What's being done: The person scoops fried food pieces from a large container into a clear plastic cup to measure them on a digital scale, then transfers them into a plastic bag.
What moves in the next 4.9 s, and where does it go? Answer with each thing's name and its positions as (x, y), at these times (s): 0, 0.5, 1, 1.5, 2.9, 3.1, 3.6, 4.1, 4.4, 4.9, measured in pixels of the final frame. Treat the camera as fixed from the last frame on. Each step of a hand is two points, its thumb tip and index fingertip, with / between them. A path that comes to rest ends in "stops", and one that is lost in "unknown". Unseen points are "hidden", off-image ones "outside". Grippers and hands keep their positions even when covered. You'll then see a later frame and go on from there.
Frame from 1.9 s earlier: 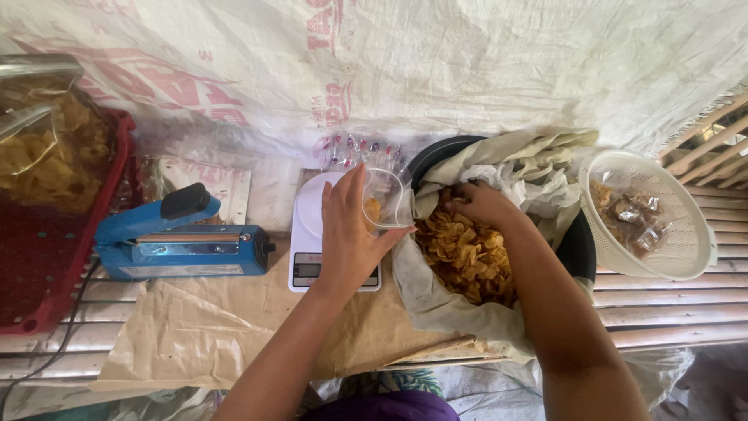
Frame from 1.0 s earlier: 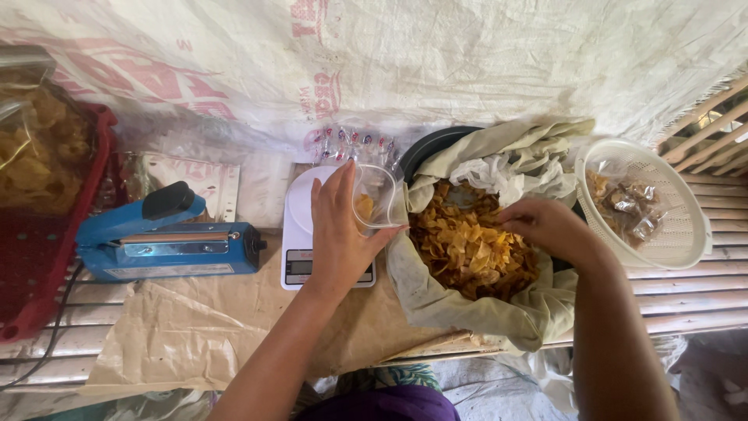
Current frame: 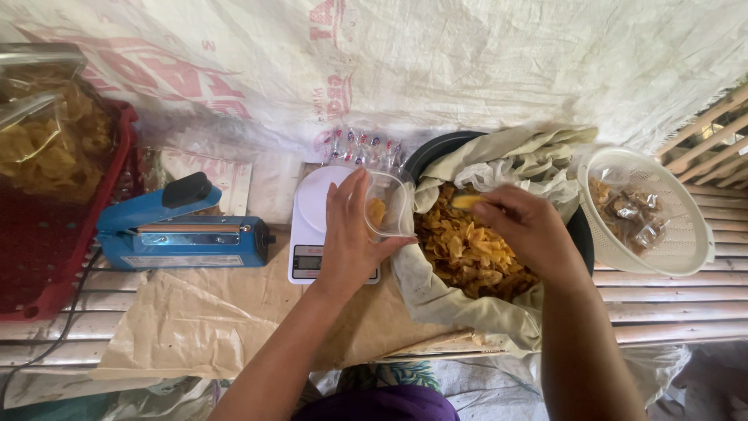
yellow fried chip: hidden hidden hidden hidden hidden hidden (497, 241) (418, 192) (384, 213) (385, 212)
left hand: (414, 241)/(363, 173) (409, 241)/(359, 179) (406, 238)/(356, 178) (406, 241)/(361, 180) (413, 239)/(369, 174) (405, 233)/(353, 172) (399, 239)/(350, 179) (409, 246)/(366, 183) (402, 236)/(347, 179) (401, 242)/(348, 182)
right hand: (476, 212)/(472, 209) (465, 212)/(467, 207) (476, 238)/(481, 227) (480, 222)/(477, 220) (452, 168)/(442, 158) (462, 212)/(463, 213) (487, 246)/(484, 240) (439, 201)/(431, 186) (440, 233)/(435, 228) (453, 210)/(451, 205)

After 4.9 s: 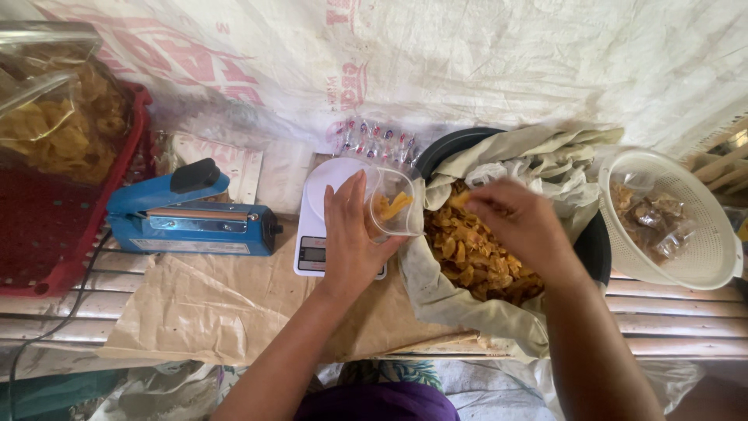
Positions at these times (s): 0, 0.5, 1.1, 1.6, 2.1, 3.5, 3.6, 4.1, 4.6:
clear plastic zip bag: (392, 203) (371, 183) (370, 147) (370, 147) (387, 157) stops
left hand: (410, 237)/(360, 174) (402, 217)/(337, 153) (396, 177)/(340, 113) (398, 179)/(340, 111) (404, 193)/(361, 125) stops
right hand: (466, 207)/(464, 202) (488, 191)/(489, 183) (513, 222)/(504, 212) (491, 246)/(485, 230) (487, 195)/(484, 193) (473, 246)/(473, 235) (479, 249)/(477, 239) (484, 233)/(487, 229) (426, 125)/(426, 116)

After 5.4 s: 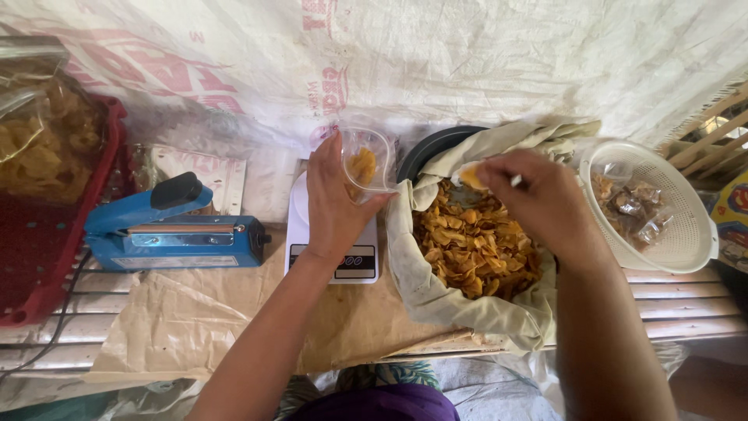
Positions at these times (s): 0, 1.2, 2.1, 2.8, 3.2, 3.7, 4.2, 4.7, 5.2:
right hand: (482, 178)/(478, 172) (434, 146)/(425, 143) (445, 206)/(450, 210) (505, 202)/(502, 206) (504, 226)/(497, 218) (461, 219)/(473, 210) (467, 251)/(467, 216) (479, 236)/(473, 231) (516, 249)/(508, 244)

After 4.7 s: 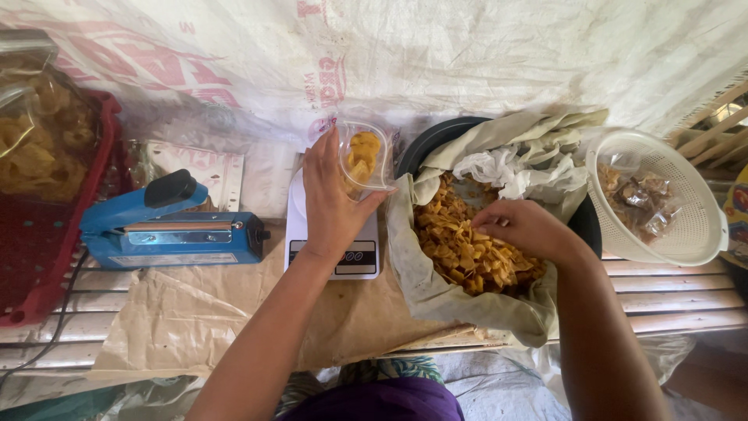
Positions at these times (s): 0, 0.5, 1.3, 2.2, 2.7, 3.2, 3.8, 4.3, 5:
crumpled white paper towel: (514, 173) (514, 173) (514, 173) (514, 173) (506, 166) (479, 175) (479, 175) (493, 177) (542, 109)
right hand: (479, 230)/(474, 225) (517, 243)/(510, 238) (507, 257)/(523, 257) (513, 226)/(507, 224) (535, 176)/(515, 158) (508, 189)/(514, 191) (409, 124)/(412, 124) (488, 190)/(493, 179) (548, 114)/(545, 116)

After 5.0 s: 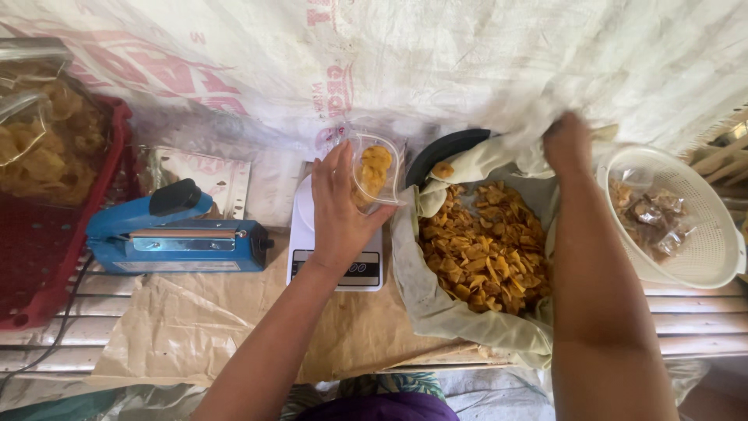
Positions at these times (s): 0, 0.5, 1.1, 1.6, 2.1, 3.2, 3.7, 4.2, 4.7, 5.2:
clear plastic zip bag: (375, 172) (372, 171) (370, 172) (375, 179) (374, 180) (336, 170) (346, 170) (333, 182) (353, 179) (350, 176)
crumpled white paper towel: (547, 119) (535, 131) (536, 153) stops
left hand: (395, 208)/(347, 144) (397, 205)/(345, 143) (397, 206)/(339, 145) (397, 214)/(345, 155) (404, 204)/(345, 151) (335, 205)/(356, 207) (310, 199)/(344, 187) (297, 183)/(293, 156) (315, 176)/(320, 167) (311, 175)/(318, 167)
right hand: (553, 123)/(551, 125) (538, 132)/(548, 144) (450, 166)/(460, 162) (442, 165)/(446, 161) (370, 161)/(382, 139) (335, 133)/(337, 128) (354, 133)/(360, 136) (333, 163)/(335, 152) (528, 205)/(529, 207) (489, 231)/(507, 199)

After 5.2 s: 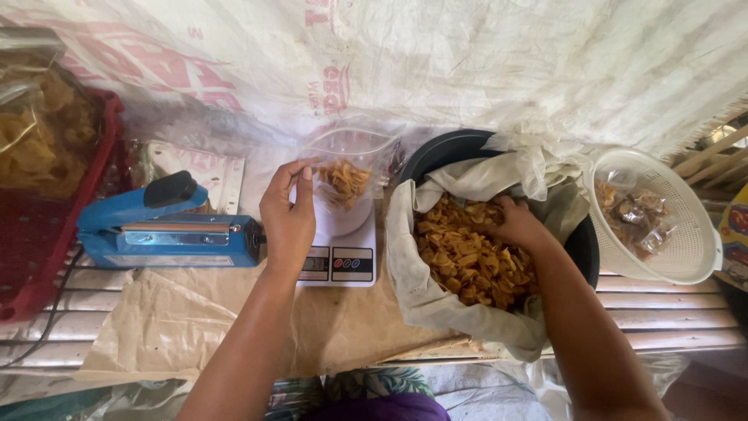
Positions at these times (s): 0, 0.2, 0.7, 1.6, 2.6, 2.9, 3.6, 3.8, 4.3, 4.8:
left hand: (308, 172)/(315, 164) (309, 173)/(313, 166) (305, 178)/(307, 171) (307, 178)/(306, 168) (309, 180)/(309, 169) (311, 180)/(312, 171) (309, 182)/(310, 171) stops
right hand: (480, 231)/(498, 200) (486, 231)/(487, 205) (487, 232)/(481, 224) (475, 165)/(470, 162) (456, 220)/(456, 217) (456, 119)/(449, 113) (506, 207)/(501, 203) (484, 204)/(487, 188) (477, 218)/(475, 211) (469, 192)/(461, 195)

